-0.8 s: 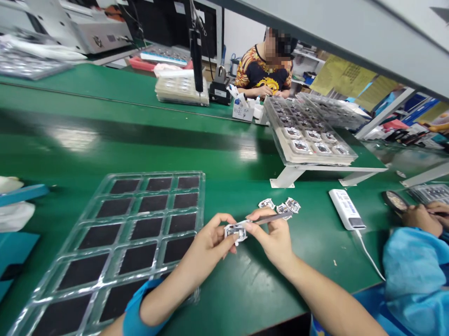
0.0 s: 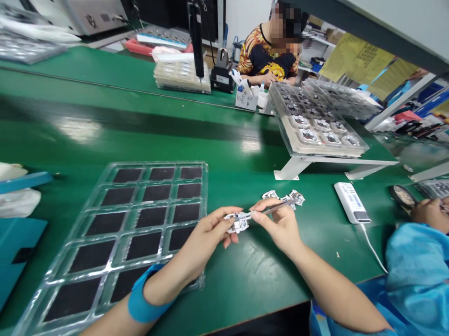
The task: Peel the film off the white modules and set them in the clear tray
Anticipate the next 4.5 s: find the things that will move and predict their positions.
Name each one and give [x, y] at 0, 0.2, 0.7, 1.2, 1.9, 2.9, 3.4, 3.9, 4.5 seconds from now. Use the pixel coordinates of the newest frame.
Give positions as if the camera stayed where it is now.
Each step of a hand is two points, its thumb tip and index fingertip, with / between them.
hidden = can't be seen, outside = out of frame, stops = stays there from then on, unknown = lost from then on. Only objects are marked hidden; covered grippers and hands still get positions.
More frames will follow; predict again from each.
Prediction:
metal tweezers: [270, 208] [269, 206] [272, 206] [271, 206] [274, 205] [274, 218] [268, 217] [271, 209] [268, 209]
left hand: [239, 216]/[244, 212] [239, 216]/[244, 213] [244, 214]/[243, 213] [247, 224]/[245, 214] [247, 226]/[245, 213] [245, 215]/[243, 214] [238, 215]/[244, 216] stops
right hand: [253, 213]/[256, 211] [250, 214]/[254, 212] [254, 209]/[258, 208] [251, 211]/[256, 211] [253, 210]/[257, 210] [250, 220]/[251, 221] [246, 220]/[250, 222] [249, 214]/[253, 214] [249, 214]/[253, 213]

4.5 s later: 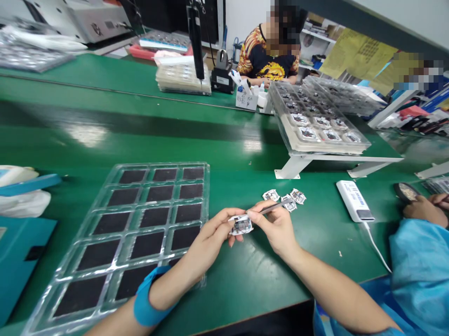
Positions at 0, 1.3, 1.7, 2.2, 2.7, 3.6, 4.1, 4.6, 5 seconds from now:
metal tweezers: [267, 209] [271, 214] [270, 214] [273, 211] [272, 227] [272, 220] [271, 217] [269, 220] [270, 216]
white module: [241, 224] [239, 224] [238, 223] [239, 223] [236, 226] [238, 229] stops
left hand: [237, 218]/[245, 216] [241, 220]/[245, 214] [240, 218]/[244, 216] [236, 213]/[242, 216] [239, 214]/[238, 222] [241, 218]/[240, 225] stops
right hand: [248, 213]/[252, 213] [249, 218]/[252, 219] [247, 219]/[250, 218] [251, 215]/[255, 213] [248, 227]/[250, 228] [248, 223]/[249, 224] [249, 222]/[251, 222] [247, 225]/[247, 227] [249, 221]/[250, 222]

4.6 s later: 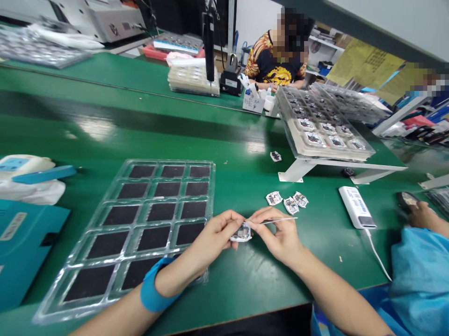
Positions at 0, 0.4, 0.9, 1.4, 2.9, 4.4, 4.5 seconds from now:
white module: [241, 232] [241, 229] [239, 224] [237, 225] [201, 144] stops
white module: [276, 156] [276, 156] [276, 156] [276, 156] hidden [245, 226] [246, 227]
left hand: [248, 220]/[244, 228] [247, 217]/[243, 225] [244, 217]/[247, 219] [245, 217]/[243, 221] unknown
right hand: [251, 224]/[252, 225] [254, 220]/[255, 221] [256, 218]/[257, 218] [251, 222]/[252, 226] [270, 215]/[265, 216] [256, 223]/[257, 224] [255, 224]/[256, 224]

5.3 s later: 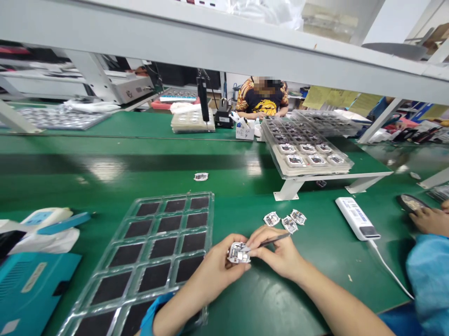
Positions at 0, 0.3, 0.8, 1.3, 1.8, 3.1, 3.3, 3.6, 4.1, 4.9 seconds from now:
metal tweezers: [269, 241] [267, 241] [270, 230] [272, 228] [271, 227] [272, 228] [272, 229] [272, 230] stops
white module: [239, 253] [242, 250] [242, 248] [240, 247] [242, 247] [242, 247] [243, 246] stops
left hand: [249, 266]/[249, 249] [250, 257]/[251, 241] [243, 240]/[246, 239] [250, 240]/[248, 237] [250, 247]/[248, 239] [250, 251]/[250, 237] [250, 251]/[250, 237] [249, 251]/[250, 236] [249, 250]/[250, 235] [246, 238]/[243, 236]
right hand: [248, 252]/[250, 252] [246, 247]/[248, 246] [254, 235]/[255, 235] [256, 232]/[258, 232] [253, 233]/[257, 232] [254, 232]/[257, 234] stops

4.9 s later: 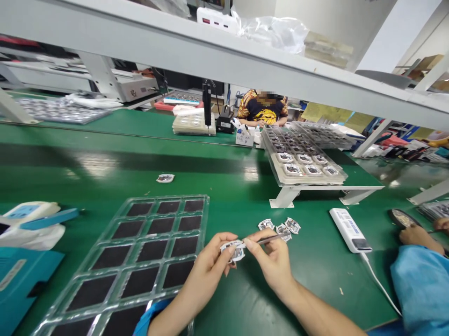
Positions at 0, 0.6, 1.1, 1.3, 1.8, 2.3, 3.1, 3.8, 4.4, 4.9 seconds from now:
metal tweezers: [267, 240] [265, 239] [265, 237] [266, 236] [265, 236] [263, 240] [264, 240] [269, 259] [266, 249] [267, 246]
white module: [234, 250] [235, 250] [237, 253] [238, 253] [239, 251] [234, 252] [234, 255] [230, 259] [231, 261] [231, 263]
left hand: [240, 244]/[237, 243] [234, 240]/[241, 241] [237, 246]/[244, 247] [237, 249]/[245, 247] [240, 255]/[246, 247] [239, 255]/[245, 242] [239, 240]/[243, 250] [238, 244]/[240, 253] [241, 246]/[241, 257] [242, 246]/[243, 258]
right hand: [246, 241]/[249, 243] [247, 243]/[251, 242] [246, 241]/[249, 242] [246, 240]/[249, 242] [246, 241]/[250, 242] [246, 244]/[249, 246] [247, 244]/[249, 244] [244, 257]/[243, 262] [247, 252]/[246, 252] [248, 251]/[247, 252]

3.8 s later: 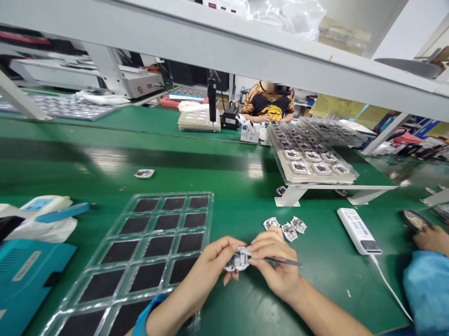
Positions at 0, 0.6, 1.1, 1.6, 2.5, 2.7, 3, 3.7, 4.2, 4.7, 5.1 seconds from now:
metal tweezers: [276, 259] [273, 248] [274, 246] [273, 243] [267, 250] [266, 248] [277, 237] [270, 266] [273, 263] [282, 239] [268, 240]
white module: [238, 259] [238, 262] [239, 263] [238, 260] [239, 260] [240, 265] [236, 269] [198, 181] [189, 179] stops
white module: [281, 190] [281, 190] [281, 190] [281, 190] [281, 190] [281, 190] [281, 190] [281, 190] [277, 187] [288, 232] [242, 250]
left hand: [244, 242]/[246, 251] [247, 244]/[247, 255] [248, 244]/[248, 256] [247, 244]/[246, 255] [243, 246]/[246, 249] [249, 256]/[249, 246] [250, 269]/[240, 248] [205, 179]/[202, 172] [263, 191]/[260, 185] [250, 233]/[248, 211] [244, 257]/[244, 229]
right hand: [250, 256]/[250, 262] [253, 251]/[252, 251] [254, 250]/[254, 251] [252, 247]/[255, 248] [252, 250]/[251, 252] [254, 247]/[253, 250] [261, 239]/[261, 238] [250, 261]/[250, 266] [254, 261]/[253, 262] [265, 240]/[268, 238] [253, 243]/[256, 240]

